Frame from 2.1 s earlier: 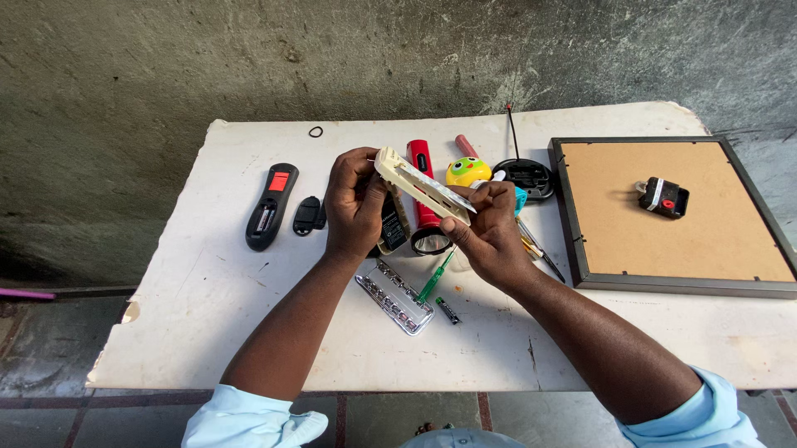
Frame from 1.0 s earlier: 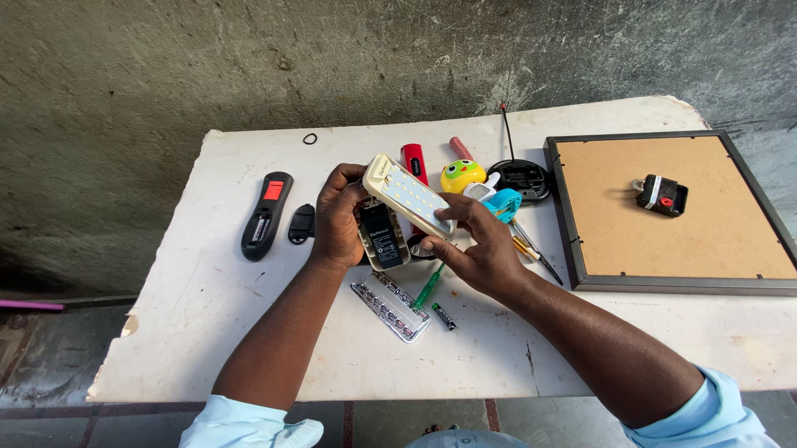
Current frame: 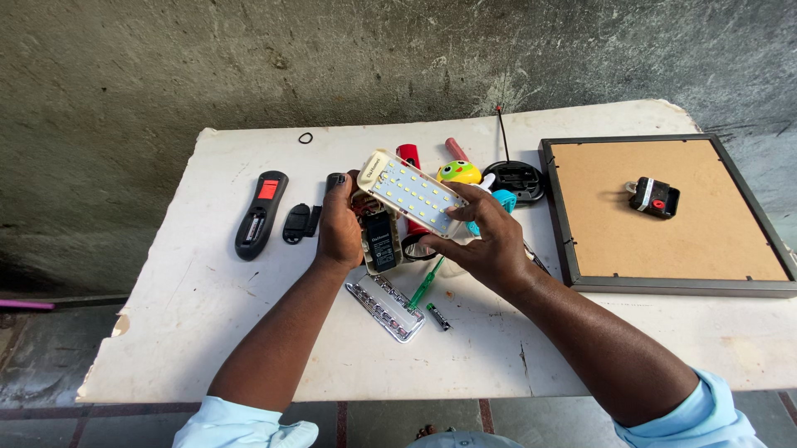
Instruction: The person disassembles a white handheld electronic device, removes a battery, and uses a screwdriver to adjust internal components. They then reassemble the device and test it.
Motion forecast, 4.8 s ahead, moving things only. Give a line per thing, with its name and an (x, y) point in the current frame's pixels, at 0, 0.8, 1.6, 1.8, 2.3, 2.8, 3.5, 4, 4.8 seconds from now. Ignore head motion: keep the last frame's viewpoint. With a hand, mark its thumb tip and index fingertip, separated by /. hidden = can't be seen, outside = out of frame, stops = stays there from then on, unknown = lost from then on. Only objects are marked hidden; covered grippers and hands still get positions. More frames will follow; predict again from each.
white rechargeable LED lamp: (402, 202) (406, 204) (413, 189) (417, 191) (416, 192) (389, 208) (387, 211) (384, 214) (392, 211)
left hand: (343, 180)/(370, 178) (353, 185)/(378, 179) (354, 190)/(359, 156) (366, 178)/(372, 155) (341, 170)/(363, 158) (344, 170)/(363, 162) (362, 177)/(361, 169) (359, 175)/(362, 167) (362, 189)/(356, 163)
right hand: (427, 245)/(455, 212) (435, 234)/(429, 196) (460, 204)/(441, 190) (466, 201)/(442, 187) (471, 204)/(446, 189) (443, 223)/(431, 202) (429, 244)/(420, 210) (430, 239)/(419, 212) (430, 230)/(422, 205)

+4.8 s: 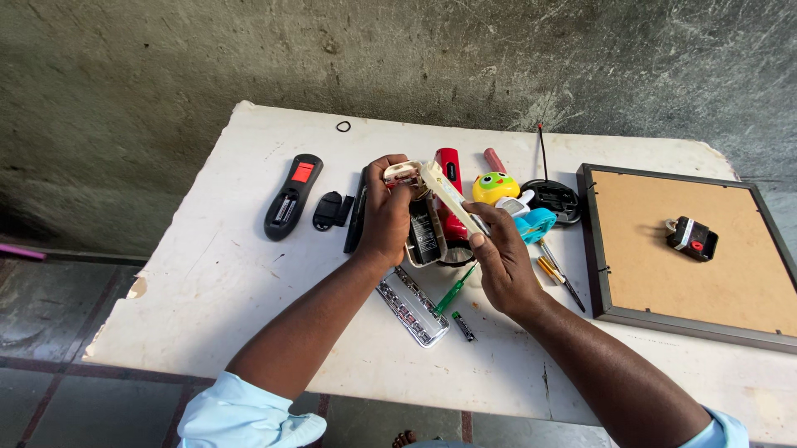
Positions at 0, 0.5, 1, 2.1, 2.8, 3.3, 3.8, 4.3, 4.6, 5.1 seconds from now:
left hand: (408, 183)/(404, 156) (425, 195)/(413, 160) (421, 207)/(418, 163) (401, 185)/(421, 159) (410, 193)/(428, 161) (431, 203)/(418, 158) (418, 192)/(410, 151) (431, 213)/(433, 163) (421, 211)/(426, 163) (439, 204)/(435, 159)
right hand: (475, 234)/(466, 208) (459, 246)/(467, 207) (451, 255)/(464, 211) (433, 266)/(452, 217) (429, 271)/(454, 219) (428, 270)/(443, 213) (438, 252)/(432, 214) (466, 227)/(474, 204) (452, 245)/(454, 205) (467, 235)/(469, 197)

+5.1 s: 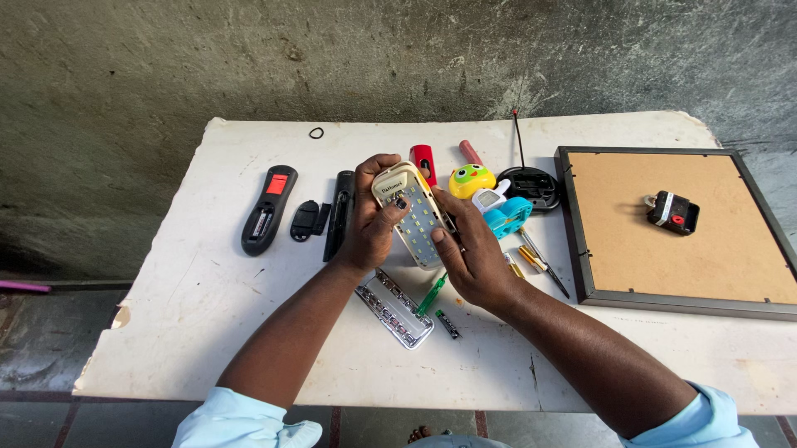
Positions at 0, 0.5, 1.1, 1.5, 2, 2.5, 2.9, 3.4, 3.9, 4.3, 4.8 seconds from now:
white rechargeable LED lamp: (412, 214) (439, 213) (441, 213) (444, 217) (443, 218) (438, 227) (437, 225) (427, 222) (429, 224) (427, 224) (424, 218)
left hand: (403, 205)/(396, 160) (417, 218)/(422, 171) (416, 223)/(419, 166) (418, 224)/(424, 170) (415, 239)/(427, 182) (414, 227)/(424, 195) (404, 214)/(408, 186) (403, 219)/(400, 183) (422, 229)/(410, 193) (423, 209)/(413, 187) (409, 191)/(400, 175)
right hand: (434, 234)/(435, 194) (453, 235)/(461, 198) (455, 232)/(459, 203) (457, 232)/(466, 202) (448, 240)/(464, 201) (445, 249)/(457, 209) (455, 258)/(458, 209) (444, 265)/(449, 210) (447, 248)/(445, 209) (447, 231)/(444, 214) (445, 223)/(434, 201)

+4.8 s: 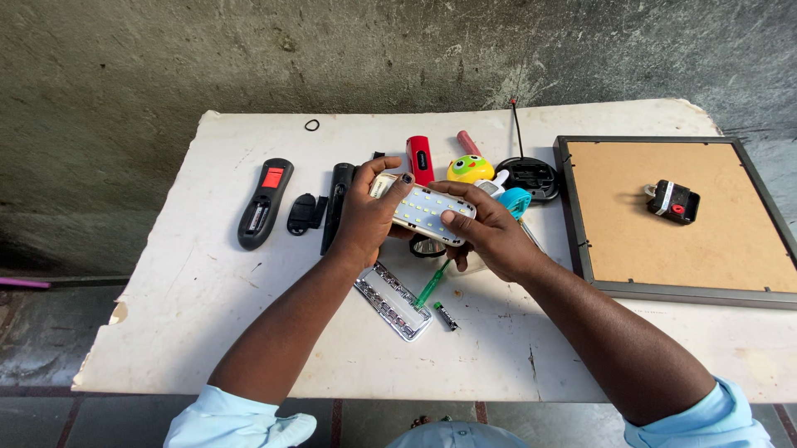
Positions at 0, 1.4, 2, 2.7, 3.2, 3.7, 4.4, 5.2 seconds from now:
white rechargeable LED lamp: (423, 209) (435, 215) (445, 203) (445, 207) (443, 210) (447, 212) (450, 206) (455, 190)
left hand: (408, 181)/(399, 166) (436, 238)/(428, 196) (422, 236)/(411, 183) (436, 234)/(435, 188) (430, 226)/(432, 198) (447, 243)/(441, 203) (439, 245)/(432, 212) (438, 240)/(422, 231)
right hand: (445, 213)/(434, 191) (449, 239)/(450, 196) (468, 218)/(469, 186) (451, 228)/(453, 189) (451, 230)/(448, 190) (449, 236)/(452, 196) (448, 239)/(458, 199) (456, 227)/(451, 209)

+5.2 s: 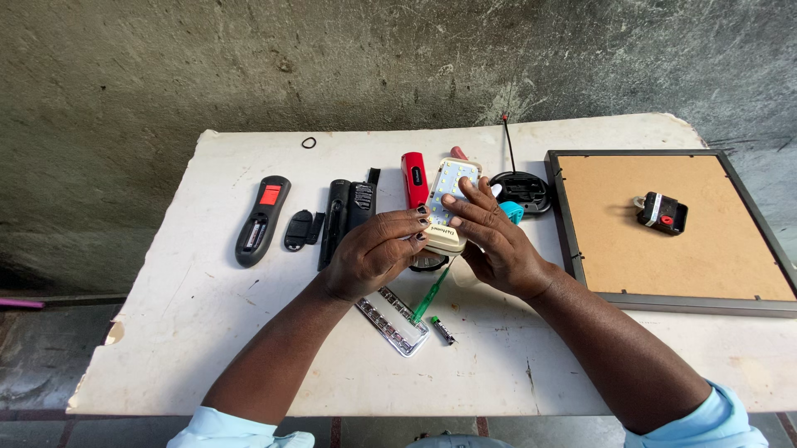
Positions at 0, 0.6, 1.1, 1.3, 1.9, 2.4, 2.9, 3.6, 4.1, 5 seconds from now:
white rechargeable LED lamp: (450, 205) (442, 207) (439, 209) (437, 212) (440, 213) (441, 222) (442, 224) (443, 212) (431, 216) (430, 214)
left hand: (434, 254)/(418, 245) (433, 258)/(416, 239) (437, 261)/(440, 220) (437, 262)/(438, 221) (436, 252)/(436, 215) (428, 252)/(431, 213) (430, 253)/(427, 206) (429, 236)/(418, 181) (411, 227)/(406, 170) (419, 224)/(409, 169)
right hand: (450, 240)/(446, 224) (449, 243)/(448, 221) (445, 245)/(445, 224) (448, 249)/(446, 225) (440, 255)/(447, 222) (442, 260)/(451, 210) (449, 246)/(447, 208) (448, 240)/(443, 208) (430, 262)/(446, 201) (433, 252)/(446, 188)

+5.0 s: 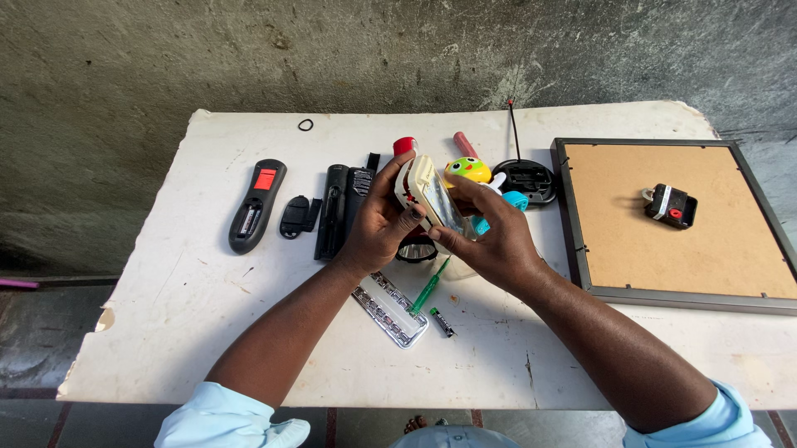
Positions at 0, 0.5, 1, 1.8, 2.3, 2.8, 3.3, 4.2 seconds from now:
white rechargeable LED lamp: (430, 202) (444, 208) (443, 212) (444, 213) (443, 214) (445, 215) (443, 216) (439, 208)
left hand: (418, 212)/(409, 155) (435, 221)/(430, 162) (436, 222)/(433, 163) (433, 222)/(433, 164) (436, 221)/(436, 162) (435, 219)/(437, 160) (431, 219)/(436, 162) (438, 207)/(433, 156)

